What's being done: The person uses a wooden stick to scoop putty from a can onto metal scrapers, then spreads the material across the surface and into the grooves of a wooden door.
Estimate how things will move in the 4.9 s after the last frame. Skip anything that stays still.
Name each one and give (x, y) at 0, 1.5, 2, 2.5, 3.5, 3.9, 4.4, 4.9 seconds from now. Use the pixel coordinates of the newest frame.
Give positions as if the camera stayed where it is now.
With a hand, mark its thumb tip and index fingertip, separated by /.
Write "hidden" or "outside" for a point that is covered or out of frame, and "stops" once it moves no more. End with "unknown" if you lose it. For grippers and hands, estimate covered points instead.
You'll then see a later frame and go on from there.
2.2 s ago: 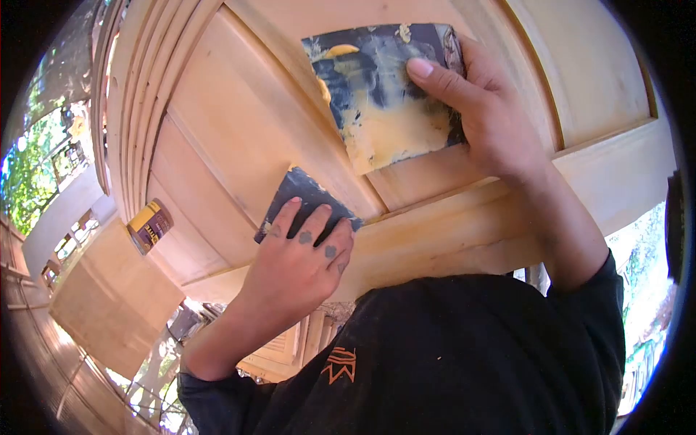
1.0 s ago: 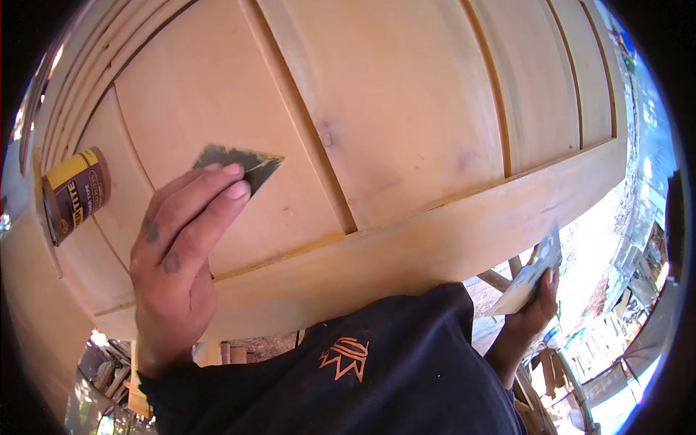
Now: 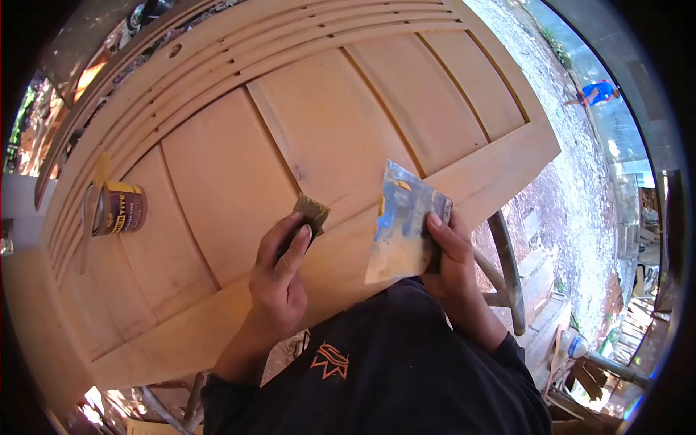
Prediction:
putty-smeared metal scraper: (407, 225) (345, 336) (174, 339) (156, 335) (216, 307) (217, 345) (209, 393) (232, 384)
dark metal scraper: (308, 217) (255, 375) (164, 382) (115, 328) hidden hidden hidden hidden
wooden putty stick: (91, 209) (91, 209) (91, 209) (91, 209) (93, 202) (129, 150) (119, 149) (140, 222)
round metal can lid: (99, 209) (99, 209) (99, 209) (99, 209) (93, 204) (139, 168) (139, 201) (142, 235)
brown and yellow putty can: (120, 208) (120, 208) (120, 208) (120, 208) (100, 227) (134, 202) (128, 205) (139, 269)
left hand: (299, 261)/(315, 233) (249, 382)/(231, 375) (178, 390)/(161, 392) (127, 341)/(115, 334) (90, 298)/(57, 274) (105, 228)/(84, 191) (107, 221)/(84, 184) (123, 303)/(99, 255)
right hand: (432, 217)/(419, 200) (355, 321)/(326, 308) (175, 333)/(171, 320) (151, 332)/(151, 308) (231, 307)/(222, 291) (232, 359)/(227, 341) (223, 402)/(221, 386) (246, 399)/(245, 382)

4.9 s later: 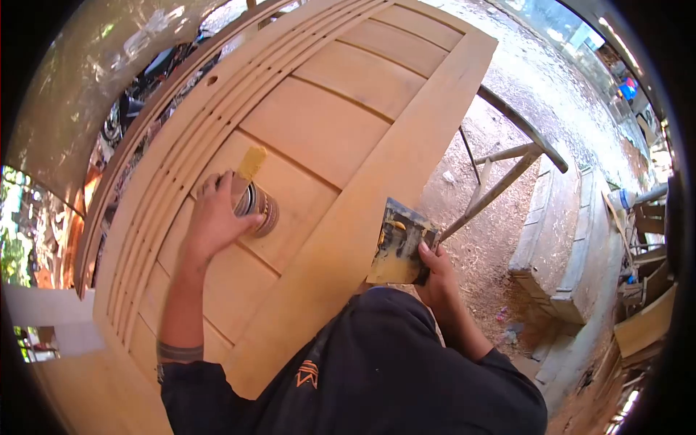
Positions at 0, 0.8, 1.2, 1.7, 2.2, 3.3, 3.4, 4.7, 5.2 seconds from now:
putty-smeared metal scraper: (401, 245) (400, 234) (398, 233) (392, 234) (395, 231) (400, 237) (399, 237) (352, 259) (325, 243)
dark metal scraper: hidden hidden hidden hidden hidden hidden hidden (384, 198) (380, 218)
wooden putty stick: (241, 183) (240, 183) (239, 185) (231, 203) (226, 205) (225, 182) (228, 177) hidden hidden
round metal can lid: (244, 199) (246, 196) (246, 199) (236, 202) (235, 207) (235, 201) (234, 197) (330, 256) (330, 256)
left hand: (256, 219)/(227, 170) (254, 221)/(225, 178) (254, 219)/(219, 179) (250, 217)/(213, 179) (251, 220)/(217, 179) (239, 201)/(216, 168) (241, 202)/(216, 168) (327, 287)/(327, 289) (298, 273)/(298, 276)
right hand: (422, 244)/(411, 234) (421, 233)/(411, 223) (420, 232)/(408, 223) (413, 230)/(403, 223) (413, 230)/(402, 221) (417, 236)/(408, 227) (419, 236)/(410, 226) (402, 234)/(387, 197) (386, 229)/(384, 205)

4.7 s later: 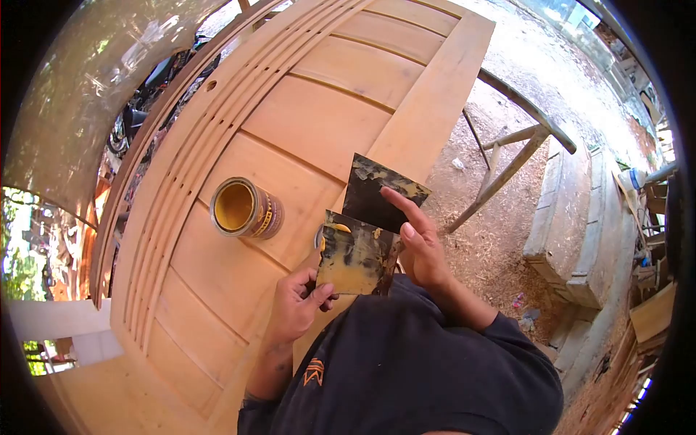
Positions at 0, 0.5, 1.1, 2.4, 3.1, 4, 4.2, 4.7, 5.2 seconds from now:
putty-smeared metal scraper: (355, 256) (327, 241) (329, 231) (443, 183) (322, 215) stops
dark metal scraper: (383, 191) (382, 212) (376, 268) (432, 232) (341, 260) stops
wooden putty stick: hidden hidden hidden (299, 226) hidden (208, 264) (211, 257) (193, 243) (208, 249)
left hand: (331, 284)/(332, 286) (301, 272)/(302, 275) (287, 238)/(293, 249) (277, 263)/(276, 250) (192, 219)/(194, 214) (204, 277)/(206, 268) (206, 277)/(206, 263) (192, 270)/(184, 248) (199, 266)/(212, 257)
right hand: (402, 227)/(387, 190) (388, 223)/(385, 199) (376, 253)/(385, 203) (449, 210)/(449, 194) (342, 242)/(338, 212) (339, 238)/(335, 212) stops

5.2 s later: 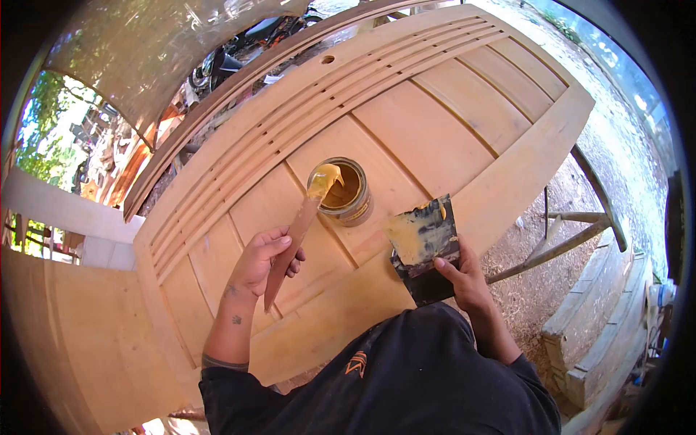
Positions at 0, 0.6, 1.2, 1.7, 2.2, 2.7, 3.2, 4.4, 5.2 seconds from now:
putty-smeared metal scraper: (422, 234) (423, 234) (422, 232) (423, 233) (422, 231) (417, 231) (414, 233) (410, 256) (405, 278)
dark metal scraper: (427, 283) (426, 282) (426, 281) (427, 281) (425, 280) (428, 281) (428, 282) (440, 312) (434, 326)
wooden putty stick: (302, 223) (294, 202) (302, 198) (305, 211) (300, 199) (313, 226) (325, 218) (352, 253) (334, 263)
left hand: (287, 236)/(301, 232) (279, 229)/(286, 205) (289, 226)/(290, 213) (291, 223)/(303, 216) (290, 224)/(286, 206) (299, 233)/(312, 232) (310, 230)/(323, 226) (328, 268)/(341, 250) (300, 269)/(319, 259)
right hand: (436, 259)/(437, 236) (436, 259)/(436, 237) (436, 256)/(437, 236) (437, 257)/(437, 235) (436, 257)/(438, 233) (434, 259)/(434, 231) (434, 261)/(440, 227) (442, 285)/(432, 225) (439, 305)/(426, 236)

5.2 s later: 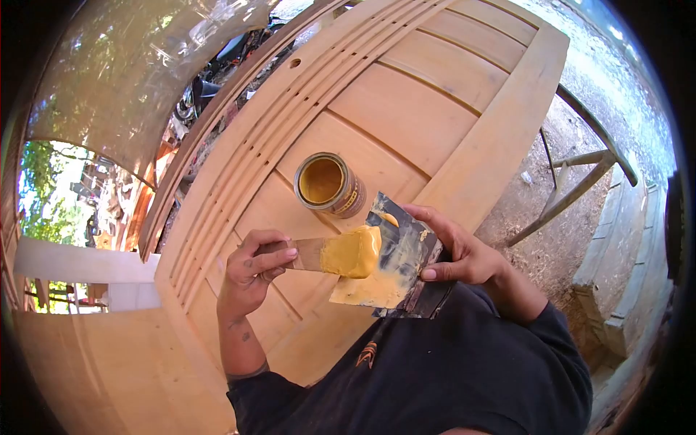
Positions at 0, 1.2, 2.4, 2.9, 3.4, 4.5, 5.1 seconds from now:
putty-smeared metal scraper: (383, 256) (370, 239) (371, 242) (372, 245) (374, 253) (388, 229) (401, 210)
dark metal scraper: (424, 300) (419, 290) (420, 294) (420, 296) (424, 301) (430, 279) (439, 253)
wooden putty stick: (315, 254) (310, 245) (305, 228) (274, 235) (308, 245) (291, 242) (291, 215)
left hand: (286, 267)/(297, 253) (280, 248)/(295, 235) (280, 245)/(276, 221) (269, 253)/(256, 228) (295, 265)/(299, 242) (259, 260)/(267, 232) (240, 228)/(276, 204)
right hand: (424, 277)/(398, 209) (412, 261)/(381, 203) (412, 264)/(381, 206) (413, 266)/(380, 208) (417, 271)/(381, 211) (424, 253)/(399, 186) (433, 237)/(413, 173)

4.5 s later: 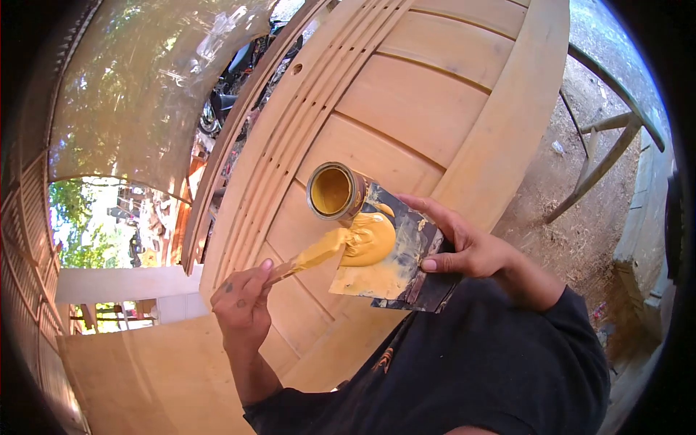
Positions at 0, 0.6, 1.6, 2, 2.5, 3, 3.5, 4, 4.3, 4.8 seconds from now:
putty-smeared metal scraper: (384, 246) (396, 225) (371, 247) (383, 236) (389, 238) (401, 249) (423, 224) (544, 171) (556, 175) (504, 185)
dark metal scraper: (430, 294) (439, 266) (416, 294) (426, 281) (433, 288) (444, 268) (454, 249) (532, 222) (541, 223) (501, 241)
wooden putty stick: (296, 264) (288, 243) (292, 272) (300, 259) (282, 240) (290, 250) (314, 250) (437, 221) (437, 210) (329, 165)
round metal can lid: (424, 231) (424, 231) (424, 231) (424, 231) (424, 231) (424, 231) (424, 231) (448, 223) (442, 217) (341, 189)
left hand: (271, 282)/(269, 260) (245, 259)/(270, 237) (270, 280)/(277, 260) (277, 269)/(284, 251) (279, 253)/(277, 239) (303, 268)/(304, 256) (333, 275)/(330, 258) (447, 246)/(421, 216) (441, 243)/(410, 208) (354, 207)/(322, 184)
right hand: (423, 267)/(394, 198) (433, 249)/(406, 183) (410, 270)/(382, 199) (422, 259)/(398, 194) (430, 263)/(407, 193) (437, 258)/(417, 223) (463, 243)/(462, 196) (547, 200)/(563, 173) (558, 203)/(575, 177) (514, 217)/(528, 175)

